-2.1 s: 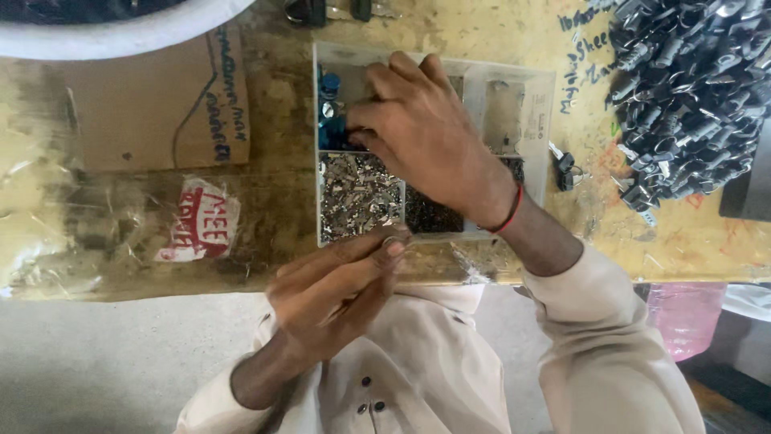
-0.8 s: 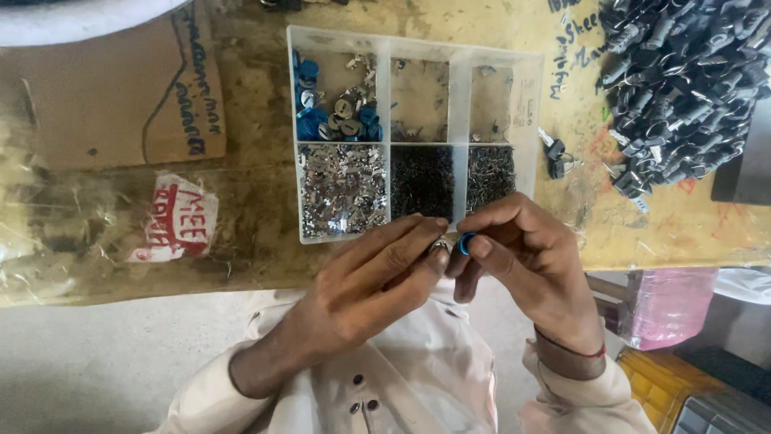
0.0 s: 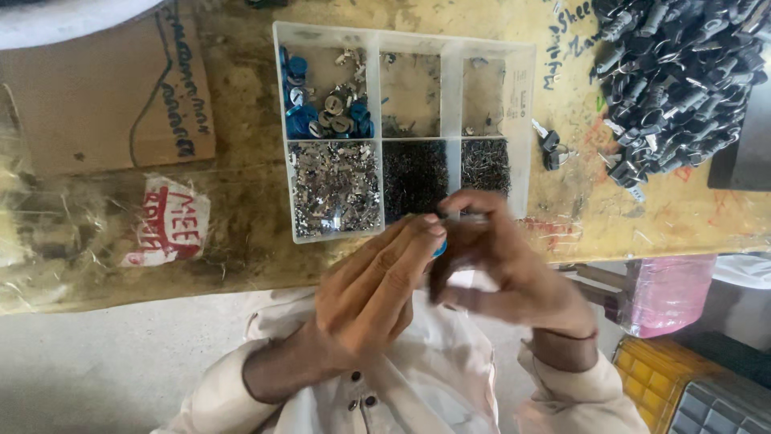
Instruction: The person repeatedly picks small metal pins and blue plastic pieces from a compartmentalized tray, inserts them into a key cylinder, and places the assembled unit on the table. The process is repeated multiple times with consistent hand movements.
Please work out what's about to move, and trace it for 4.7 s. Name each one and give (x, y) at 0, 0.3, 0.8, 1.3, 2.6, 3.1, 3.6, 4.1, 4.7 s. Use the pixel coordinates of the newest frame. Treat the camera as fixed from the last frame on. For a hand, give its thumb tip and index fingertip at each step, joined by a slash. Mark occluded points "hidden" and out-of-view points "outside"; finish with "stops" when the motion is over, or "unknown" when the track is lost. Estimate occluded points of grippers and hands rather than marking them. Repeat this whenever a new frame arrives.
grey metal lock cylinder: (431, 244) (425, 235) (419, 232) (415, 227) (442, 257) (507, 334) hidden hidden hidden
blue round cap: (440, 247) (431, 239) (425, 236) (422, 229) (455, 258) (526, 324) hidden hidden hidden
pair of black-headed keys: (552, 147) (552, 147) (549, 136) (576, 175) (475, 266) hidden hidden hidden hidden
small silver metal piece: hidden hidden hidden hidden hidden hidden hidden (353, 209) (429, 227)
left hand: (408, 252)/(425, 226) (398, 250)/(421, 215) (405, 243)/(418, 215) (402, 237)/(416, 208) (440, 278)/(445, 238) (371, 229)/(382, 212) (329, 207)/(334, 187) (345, 209)/(340, 200) (420, 233)/(425, 209)
right hand: (450, 269)/(457, 196) (566, 161)/(578, 145) (534, 143)/(552, 119) (586, 154)/(577, 159) (475, 277)/(458, 215) (528, 306)/(475, 286) (435, 200)/(419, 174) (438, 190)/(437, 180) (442, 230)/(429, 226)

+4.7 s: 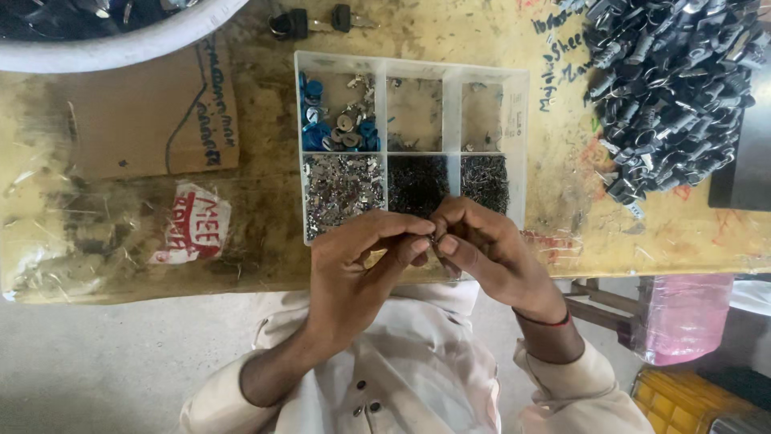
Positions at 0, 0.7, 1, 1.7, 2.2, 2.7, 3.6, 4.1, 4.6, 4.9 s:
small silver metal piece: (431, 239) (424, 252) (422, 251) (439, 260) (435, 266) (431, 281) (443, 290) (447, 276) (447, 281) (443, 269)
grey metal lock cylinder: hidden hidden hidden hidden hidden hidden hidden (543, 208) (459, 271) (451, 265)
left hand: (423, 244)/(427, 222) (416, 260)/(419, 250) (417, 256)/(420, 246) (423, 262)/(432, 252) (422, 268)/(428, 252) (431, 288)/(437, 282) (429, 292)/(441, 284) (434, 281)/(446, 275) (440, 283)/(446, 274) (431, 271)/(438, 262)
right hand: (443, 242)/(432, 239) (459, 236)/(459, 220) (491, 204)/(496, 191) (447, 265)/(460, 256) (444, 270)/(452, 257) (444, 283)/(445, 277) (614, 89)/(618, 78) (553, 211)/(536, 195) (459, 288)/(469, 249) (464, 276)/(474, 254)

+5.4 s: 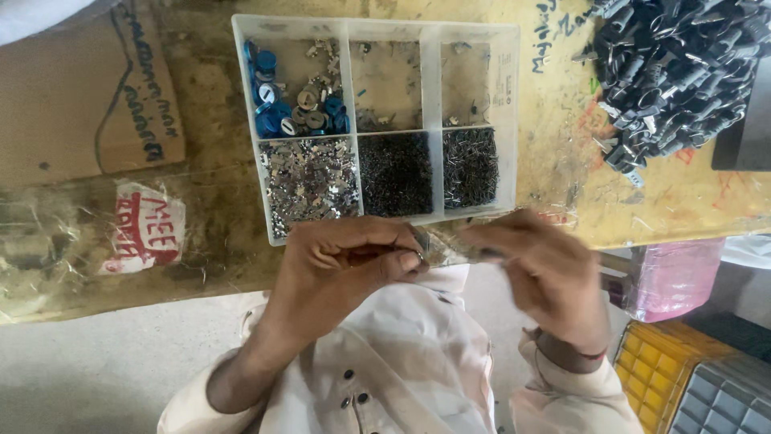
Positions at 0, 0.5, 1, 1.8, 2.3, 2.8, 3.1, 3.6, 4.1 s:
small silver metal piece: (422, 259) (430, 258) (414, 233) (426, 256) hidden hidden hidden hidden hidden
grey metal lock cylinder: (419, 241) (433, 249) (454, 205) (434, 252) (406, 212) (354, 229) (375, 248) (412, 240) (410, 250)
pair of black-headed keys: (488, 253) (562, 121) stops
blue round cap: hidden hidden hidden hidden hidden hidden (375, 128) (430, 228) (416, 251)
left hand: (402, 261)/(414, 240) (418, 265)/(428, 250) (403, 236)/(412, 230) (414, 254)/(411, 251) (405, 225)/(403, 205) (355, 249)/(348, 231) (373, 258)/(365, 253) (407, 253)/(402, 245) (401, 276)/(407, 271)
right hand: (506, 246)/(488, 228) (484, 238)/(478, 202) (470, 216)/(454, 185) (449, 244)/(430, 237) (404, 225)/(405, 188) (325, 101)/(311, 70) (381, 131)/(354, 115) (445, 238)/(435, 215) (431, 258)/(433, 208)

